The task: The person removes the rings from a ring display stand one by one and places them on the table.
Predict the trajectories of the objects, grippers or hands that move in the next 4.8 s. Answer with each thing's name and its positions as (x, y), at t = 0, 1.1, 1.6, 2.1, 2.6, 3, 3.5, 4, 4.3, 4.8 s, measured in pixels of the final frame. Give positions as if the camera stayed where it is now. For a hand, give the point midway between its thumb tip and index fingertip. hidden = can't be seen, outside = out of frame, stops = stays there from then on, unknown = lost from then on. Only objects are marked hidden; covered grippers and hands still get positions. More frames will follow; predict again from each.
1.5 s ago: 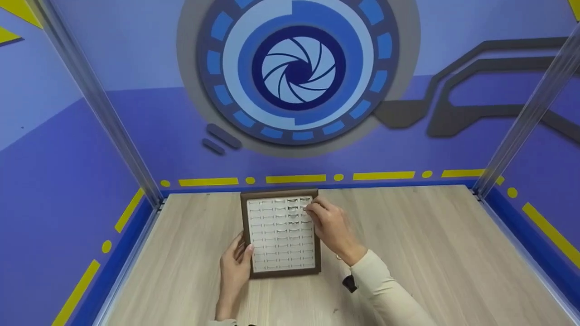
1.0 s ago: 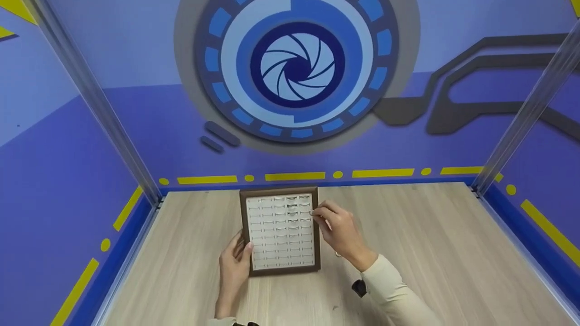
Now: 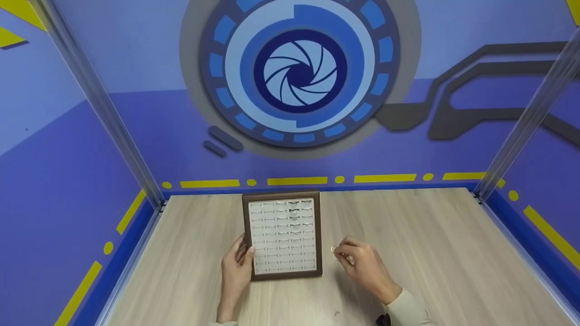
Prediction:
silver ring: (333, 249) (341, 268) stops
right hand: (338, 258) (345, 271) (345, 273) (344, 273) (344, 273) (344, 262) (331, 240) (316, 222) (313, 214) (309, 207)

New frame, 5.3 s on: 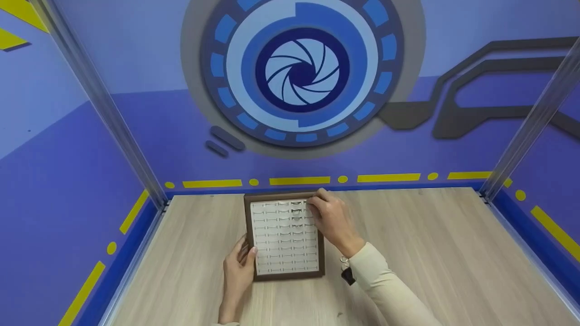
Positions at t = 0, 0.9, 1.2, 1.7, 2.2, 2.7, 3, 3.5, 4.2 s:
thin metal ring: (307, 202) (307, 202) (306, 204) (310, 210) (321, 218) (336, 228) (344, 235) (351, 246) (353, 260)
right hand: (312, 207) (311, 209) (310, 210) (314, 216) (326, 225) (340, 236) (348, 242) (355, 252) (357, 265)

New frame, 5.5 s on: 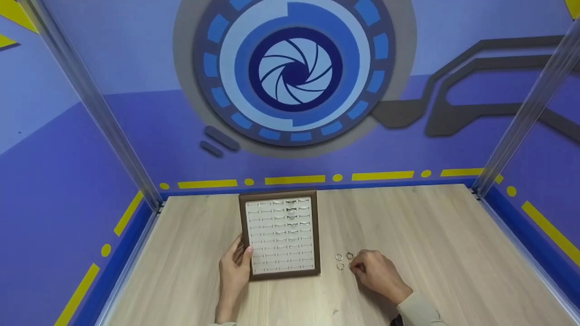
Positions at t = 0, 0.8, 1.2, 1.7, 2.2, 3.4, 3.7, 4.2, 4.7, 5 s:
right hand: (354, 271) (353, 270) (350, 260) (330, 243) (308, 230) (297, 229) (296, 229) (296, 232) (299, 235) (304, 237)

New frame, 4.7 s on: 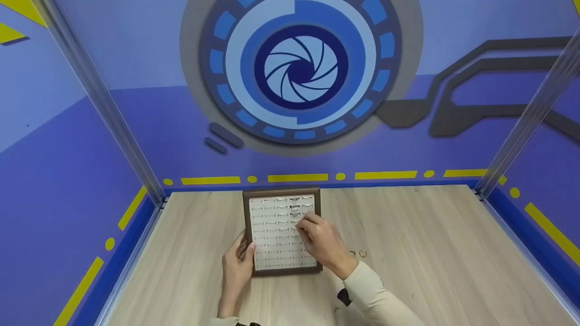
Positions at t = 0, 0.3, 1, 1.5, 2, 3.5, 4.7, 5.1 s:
shiny silver ring: (296, 226) (302, 228) (321, 234) (340, 239) (353, 245) (364, 264) hidden hidden
right hand: (302, 232) (307, 235) (325, 243) (344, 249) (357, 253) (366, 269) (360, 263) (350, 254)

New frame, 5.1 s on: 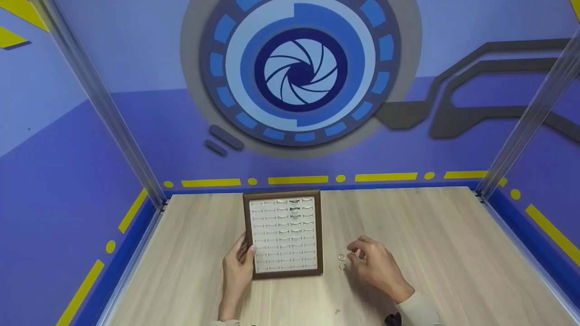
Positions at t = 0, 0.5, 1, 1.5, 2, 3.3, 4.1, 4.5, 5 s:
right hand: (351, 256) (340, 245) (326, 234) (314, 227) (306, 225) (299, 221) (299, 222) (300, 224) (305, 231)

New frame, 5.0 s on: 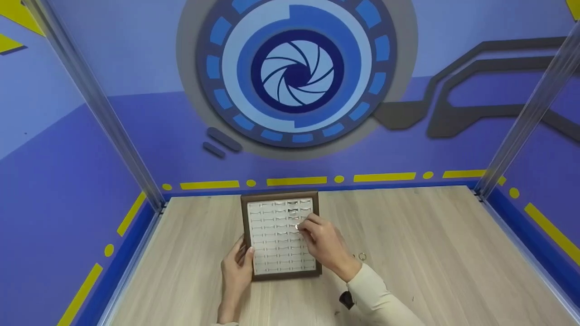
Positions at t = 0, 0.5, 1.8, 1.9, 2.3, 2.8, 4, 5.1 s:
wide silver ring: (297, 226) (311, 237) (339, 260) (340, 262) (342, 269) (343, 276) stops
right hand: (303, 233) (316, 244) (344, 268) (345, 269) (348, 275) (348, 280) (347, 282) (327, 252)

